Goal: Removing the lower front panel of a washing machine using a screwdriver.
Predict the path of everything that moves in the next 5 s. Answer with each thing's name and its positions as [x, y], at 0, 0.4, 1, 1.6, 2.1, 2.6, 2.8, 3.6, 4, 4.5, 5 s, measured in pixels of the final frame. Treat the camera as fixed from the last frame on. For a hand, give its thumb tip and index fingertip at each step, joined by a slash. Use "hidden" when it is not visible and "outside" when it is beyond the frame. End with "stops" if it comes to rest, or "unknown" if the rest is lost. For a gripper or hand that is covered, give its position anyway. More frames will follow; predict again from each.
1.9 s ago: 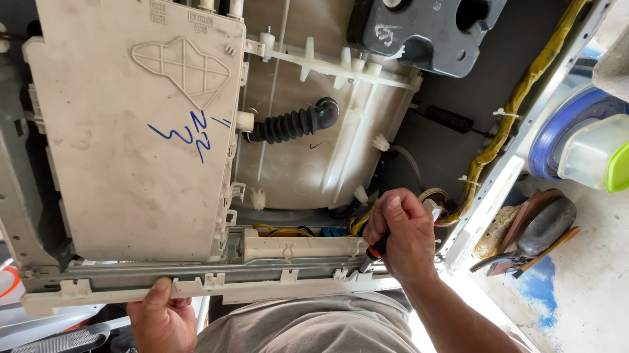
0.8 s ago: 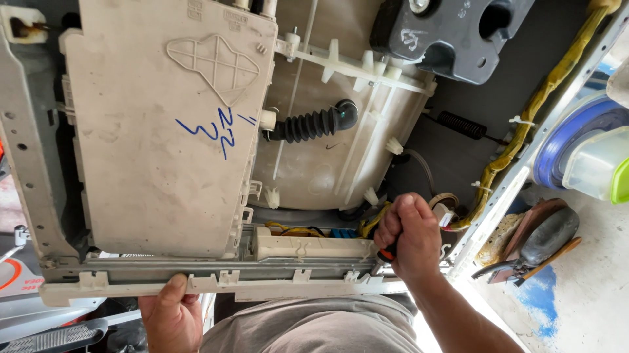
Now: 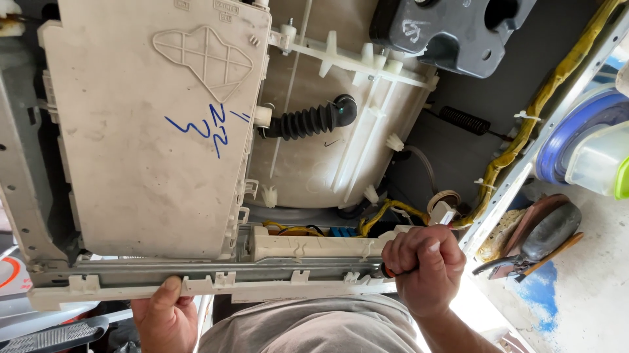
black and orange screwdriver: [387, 270] [389, 256] [221, 251] [181, 262] [182, 271] [157, 303] [180, 277] [258, 292] [271, 313] [396, 253] [392, 254]
long white plastic washing machine front panel: [236, 288] [237, 290] [253, 283] [238, 292] [235, 293] [237, 298] [243, 292] [249, 285] [246, 283] [232, 282] [234, 284]
left hand: [176, 279]/[150, 259] [177, 281]/[146, 259] [195, 269]/[170, 243] [189, 271]/[194, 255] [188, 274]/[195, 258] [191, 278]/[196, 267] [193, 275]/[192, 253] [197, 271]/[188, 256] [189, 278]/[171, 255] [178, 273]/[167, 261] [173, 275]/[153, 255]
right hand: [429, 243]/[413, 249] [426, 204]/[413, 226] [235, 167]/[242, 201] [177, 194]/[186, 213] [177, 219]/[188, 233] [152, 269]/[169, 267] [189, 225]/[192, 243] [280, 257]/[270, 271] [317, 320]/[296, 334] [434, 208]/[416, 223] [417, 204]/[404, 221]

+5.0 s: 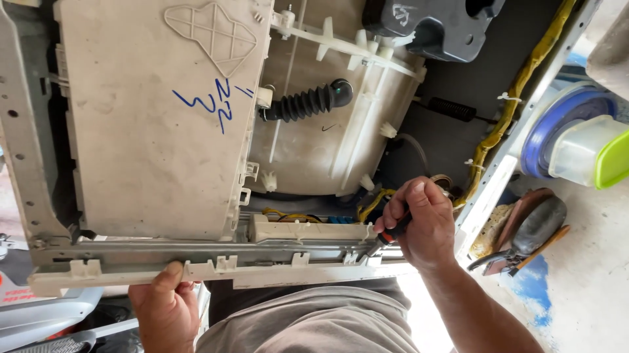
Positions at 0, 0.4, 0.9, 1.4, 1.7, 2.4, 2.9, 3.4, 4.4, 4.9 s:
black and orange screwdriver: [392, 232] [368, 231] [333, 230] [357, 232] [370, 233] [399, 236] [392, 236] [390, 248] [412, 238] [447, 241]
long white plastic washing machine front panel: [236, 275] [247, 272] [248, 274] [251, 279] [251, 279] [265, 274] [257, 269] [255, 269] [263, 268] [256, 268]
left hand: [175, 266]/[155, 247] [184, 261]/[173, 256] [198, 255]/[189, 281] [213, 296]/[231, 308] [272, 298]/[290, 317] [310, 272]/[291, 261] [297, 276]/[281, 276] [293, 270]/[284, 269] [278, 272]/[278, 275] [277, 272]/[277, 273]
right hand: [415, 182]/[403, 201] [300, 255]/[285, 268] [265, 265]/[249, 265] [251, 324]/[246, 330] outside [410, 186]/[398, 195] [406, 175]/[391, 199] [407, 189]/[392, 213] [441, 197]/[420, 220] [475, 204]/[454, 217]

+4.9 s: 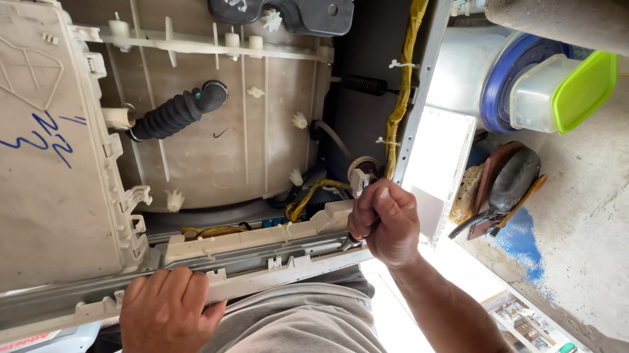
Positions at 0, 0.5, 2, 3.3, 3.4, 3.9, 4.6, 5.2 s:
black and orange screwdriver: [358, 235] [369, 248] [386, 257] hidden hidden [442, 271] [435, 264] [400, 285]
long white plastic washing machine front panel: [167, 298] [176, 299] hidden [220, 284] [203, 282] [225, 278] [213, 283] [200, 294]
right hand: [380, 190]/[365, 208] [399, 200]/[394, 225] [382, 252]/[375, 227] [409, 286]/[408, 245] [386, 277]/[399, 244] [392, 262]/[392, 252] [374, 256]/[383, 249] [372, 289]/[378, 269]

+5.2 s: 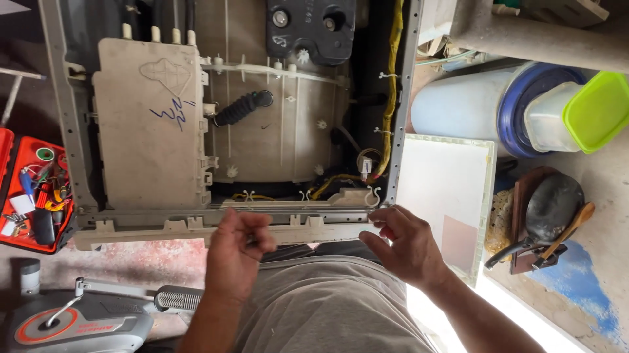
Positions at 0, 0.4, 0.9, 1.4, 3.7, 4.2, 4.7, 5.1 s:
black and orange screwdriver: [387, 232] [363, 236] [333, 243] [320, 263] hidden hidden hidden [238, 254]
long white plastic washing machine front panel: [236, 236] [236, 236] [236, 236] [236, 236] [236, 236] [236, 236] [236, 236] [216, 228]
left hand: [230, 211]/[266, 221] [267, 269]/[286, 230] [275, 267]/[279, 259] [265, 247]/[270, 253] unknown
right hand: [362, 233]/[369, 221] [366, 251]/[357, 215] [354, 241]/[354, 223] [318, 281]/[341, 258] [60, 172]/[52, 164] [30, 218]/[32, 220] [171, 330]/[173, 321] [383, 249]/[381, 243]

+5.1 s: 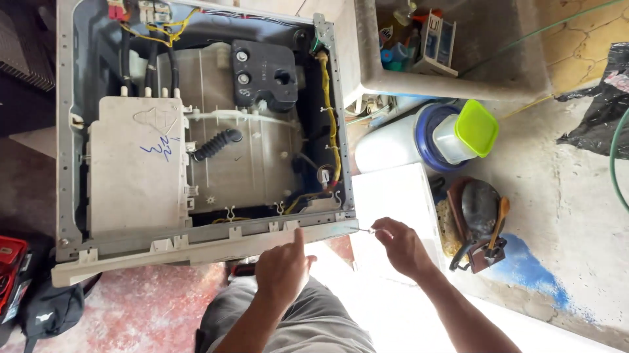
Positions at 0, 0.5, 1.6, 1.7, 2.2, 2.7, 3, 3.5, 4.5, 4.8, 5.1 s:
black and orange screwdriver: [244, 269] [275, 250] [286, 251] [286, 252] [286, 253] [284, 257] [282, 266] hidden hidden hidden hidden
long white plastic washing machine front panel: [216, 251] [212, 256] [221, 252] [221, 253] [220, 254] [220, 255] [217, 257] [232, 251] [246, 258] stops
thin metal screwdriver shaft: [367, 230] [366, 211] [361, 207] [360, 208] [360, 206] [363, 212] [383, 216] [380, 217] stops
left hand: [317, 260]/[300, 231] [315, 238]/[317, 223] [326, 229]/[321, 222] [326, 230]/[322, 223] [325, 231]/[321, 223] [324, 237]/[323, 227] [329, 245]/[319, 226] [149, 264]/[120, 279] [93, 258]/[95, 286] [91, 260]/[92, 272] [90, 263]/[94, 272]
right hand: [377, 231]/[374, 229] [372, 208]/[372, 212] [370, 205]/[375, 213] [368, 203]/[375, 211] [367, 203]/[370, 206] [371, 208]/[376, 210] [370, 215]/[389, 218] [355, 231]/[346, 209] [360, 219]/[358, 224] [360, 224]/[359, 225] [359, 226]/[356, 225]

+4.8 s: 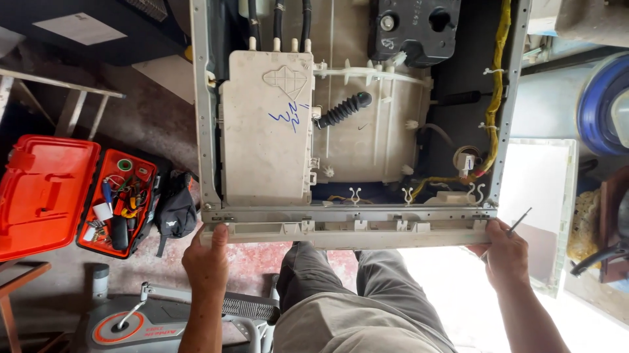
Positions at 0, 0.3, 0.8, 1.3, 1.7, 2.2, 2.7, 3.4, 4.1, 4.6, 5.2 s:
long white plastic washing machine front panel: [349, 237] [349, 238] [346, 238] [353, 239] [350, 237] [353, 230] [356, 220] [373, 229] [342, 240] [332, 238] [334, 237]
thin metal screwdriver shaft: [513, 227] [516, 226] [516, 225] [514, 229] [517, 226] [526, 222] [548, 203] [531, 213] [517, 223] [506, 216] [506, 214]
left hand: [220, 226]/[215, 226] [219, 227]/[217, 227] [219, 225]/[212, 225] [222, 230]/[214, 224] [221, 230]/[221, 222] [246, 231]/[211, 218] [242, 235]/[211, 218] [233, 238]/[203, 219] [232, 229]/[220, 220] [222, 227]/[211, 226] [218, 230]/[191, 218]
right hand: [490, 223]/[486, 222] [490, 226]/[483, 223] [489, 227]/[482, 220] [490, 228]/[484, 223] [490, 224]/[485, 220] [499, 221]/[495, 227] [511, 209]/[512, 221] [530, 213]/[519, 231] [497, 224]/[484, 229] [486, 227]/[472, 229] [485, 224]/[469, 225]

